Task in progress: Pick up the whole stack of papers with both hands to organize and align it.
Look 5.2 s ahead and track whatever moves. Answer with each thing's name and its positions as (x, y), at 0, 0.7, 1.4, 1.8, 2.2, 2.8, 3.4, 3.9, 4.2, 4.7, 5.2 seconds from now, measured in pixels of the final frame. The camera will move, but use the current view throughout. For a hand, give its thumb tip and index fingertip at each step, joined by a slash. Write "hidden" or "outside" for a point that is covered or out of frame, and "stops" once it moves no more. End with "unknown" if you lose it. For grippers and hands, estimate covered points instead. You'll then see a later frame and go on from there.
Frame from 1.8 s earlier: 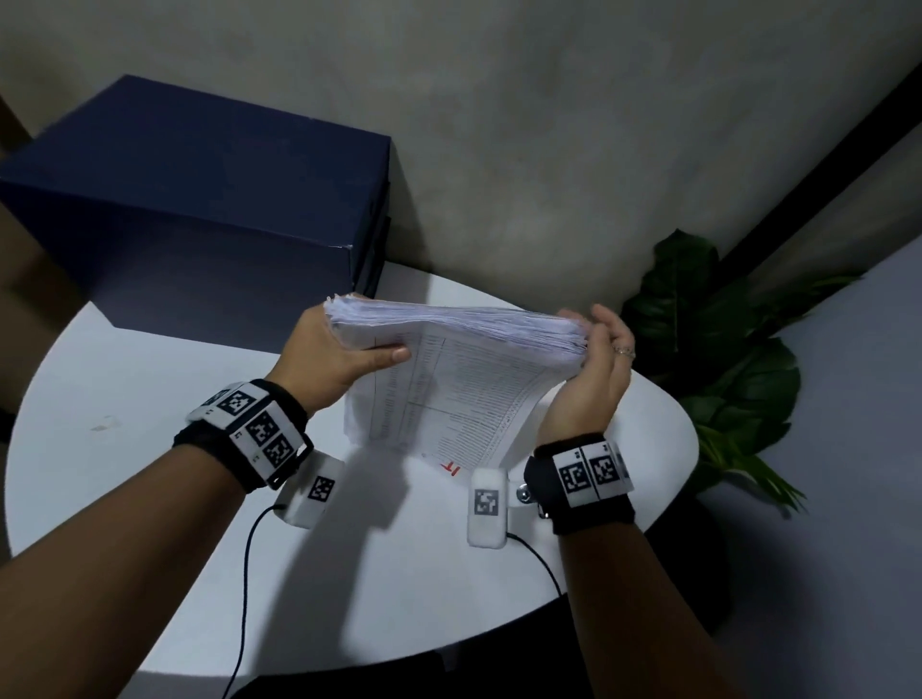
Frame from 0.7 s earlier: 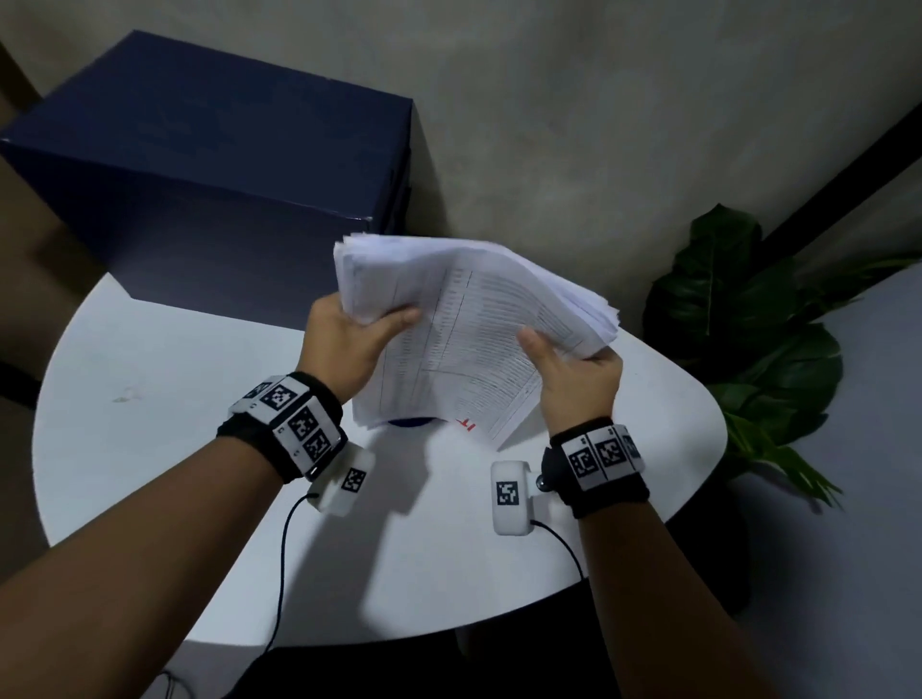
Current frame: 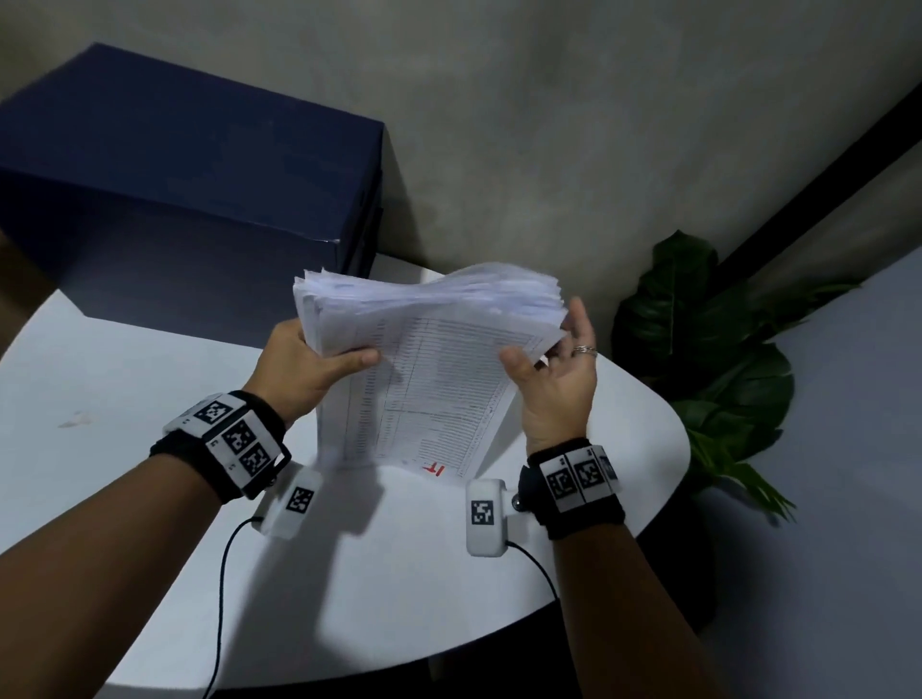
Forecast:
stack of printed white papers: (426, 368) (431, 361) (412, 324) (401, 316) (460, 336) (466, 364) (458, 371) (461, 376) (452, 381) (458, 382) (456, 399)
left hand: (379, 358)/(370, 322) (370, 314)/(369, 298) (220, 338)/(161, 297) (350, 381)/(363, 371) (395, 368)/(392, 331) (392, 347)/(378, 310) (362, 274)/(367, 255) (423, 337)/(378, 269) (410, 351)/(386, 293) (415, 350)/(392, 298) (417, 380)/(392, 311)
right hand: (494, 347)/(557, 307) (499, 327)/(563, 266) (545, 326)/(549, 312) (512, 384)/(508, 363) (502, 424)/(541, 399) (505, 393)/(532, 371) (571, 327)/(572, 318) (566, 324)/(587, 322) (549, 327)/(554, 326) (586, 327)/(625, 313) (520, 379)/(569, 335)

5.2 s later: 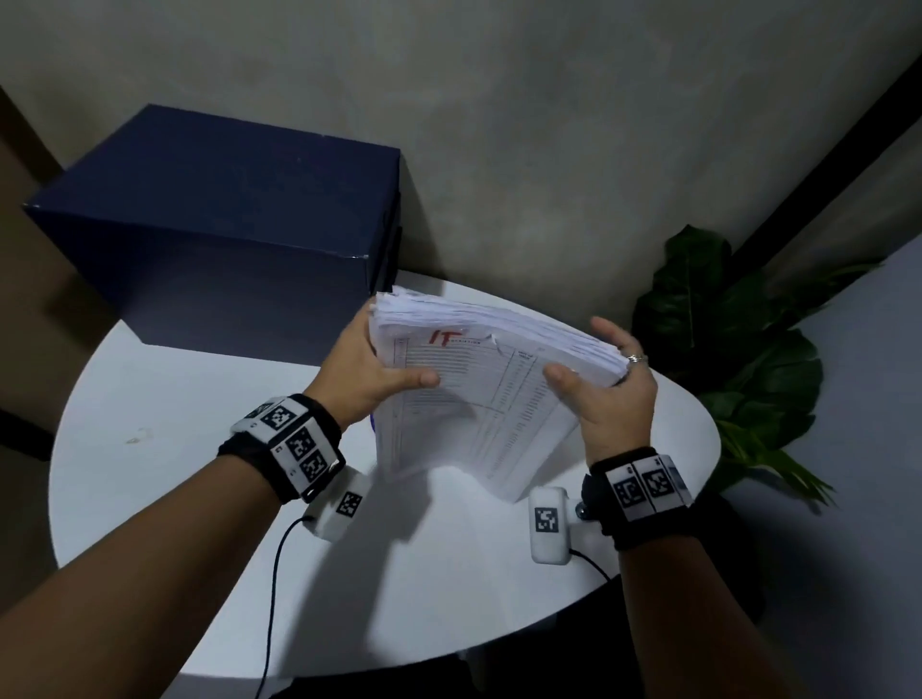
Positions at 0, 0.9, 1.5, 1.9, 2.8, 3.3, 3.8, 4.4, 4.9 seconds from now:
stack of printed white papers: (483, 389) (482, 382) (485, 390) (481, 379) (476, 376) (469, 336) (469, 376) (471, 373) (462, 375)
left hand: (446, 372)/(419, 314) (423, 328)/(397, 276) (447, 377)/(419, 320) (429, 343)/(394, 293) (431, 369)/(408, 339) (432, 279)/(406, 258) (435, 371)/(414, 330) (423, 384)/(427, 342) (374, 334)/(385, 332)
right hand: (541, 366)/(584, 324) (534, 380)/(574, 346) (555, 348)/(593, 322) (555, 347)/(587, 324) (533, 375)/(593, 325) (528, 324)/(550, 308) (514, 393)/(538, 370) (496, 379)/(547, 350) (496, 390)/(528, 367)

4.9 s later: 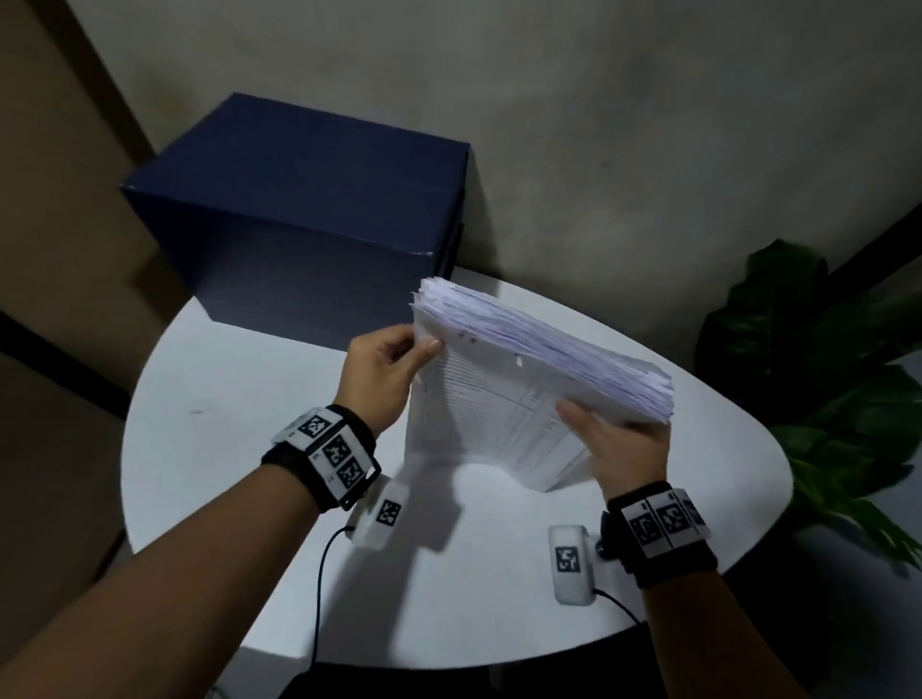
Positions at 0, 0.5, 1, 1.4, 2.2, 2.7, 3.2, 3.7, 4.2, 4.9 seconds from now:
stack of printed white papers: (519, 386) (517, 393) (524, 393) (543, 382) (536, 350) (531, 359) (515, 413) (491, 486) (507, 439) (516, 417)
left hand: (432, 336)/(443, 335) (363, 315)/(436, 303) (375, 292)/(403, 273) (474, 407)/(447, 292) (514, 321)/(507, 290) (421, 334)/(415, 303) (416, 392)/(413, 373) (416, 438)/(387, 426) (406, 410)/(404, 403) (422, 387)/(426, 361)
right hand: (553, 406)/(588, 384) (553, 402)/(571, 392) (561, 397)/(584, 391) (577, 379)/(601, 368) (559, 328)/(579, 319) (626, 383)/(646, 369) (606, 440)/(625, 429) (578, 469)/(601, 465) (606, 449)/(608, 441) (607, 432)/(643, 410)

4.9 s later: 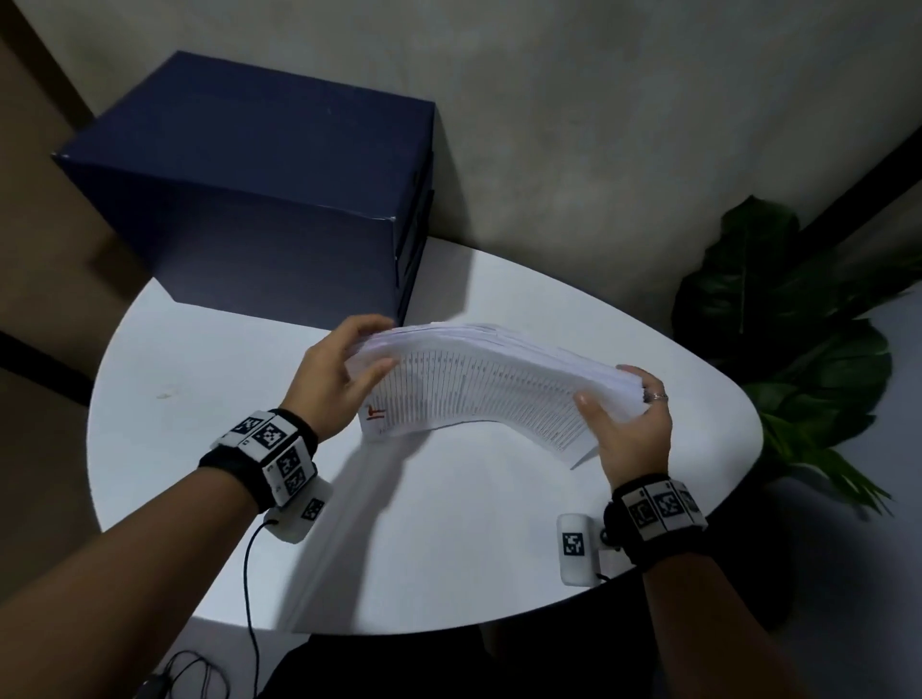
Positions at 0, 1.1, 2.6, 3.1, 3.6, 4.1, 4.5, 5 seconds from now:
stack of printed white papers: (490, 382) (492, 385) (523, 354) (520, 354) (520, 325) (528, 312) (500, 392) (474, 450)
left hand: (392, 356)/(394, 329) (412, 335)/(407, 332) (455, 285)/(449, 281) (434, 250)/(415, 227) (466, 270)/(434, 268) (404, 315)/(397, 284) (395, 362)/(387, 351) (386, 415)/(374, 407)
right hand: (581, 393)/(616, 370) (589, 396)/(600, 387) (571, 349)/(613, 328) (578, 342)/(606, 334) (585, 346)/(702, 316) (599, 381)/(622, 362) (580, 417)/(597, 408) (564, 459)/(570, 454)

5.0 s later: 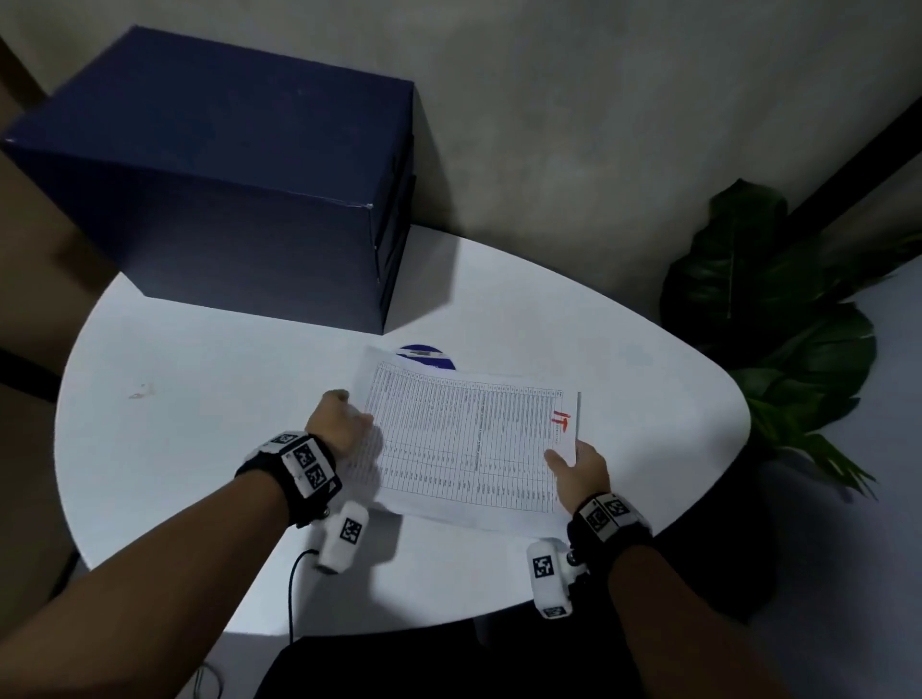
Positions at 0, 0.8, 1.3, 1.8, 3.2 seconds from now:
stack of printed white papers: (461, 444) (489, 373) (481, 363) (481, 374) (459, 434)
left hand: (370, 411)/(357, 403) (377, 320)/(383, 309) (371, 304)/(383, 302) (401, 332)/(392, 314) (371, 413)/(358, 399)
right hand: (553, 451)/(559, 446) (598, 380)/(615, 361) (610, 377)/(606, 372) (572, 396)/(592, 373) (560, 456)/(558, 449)

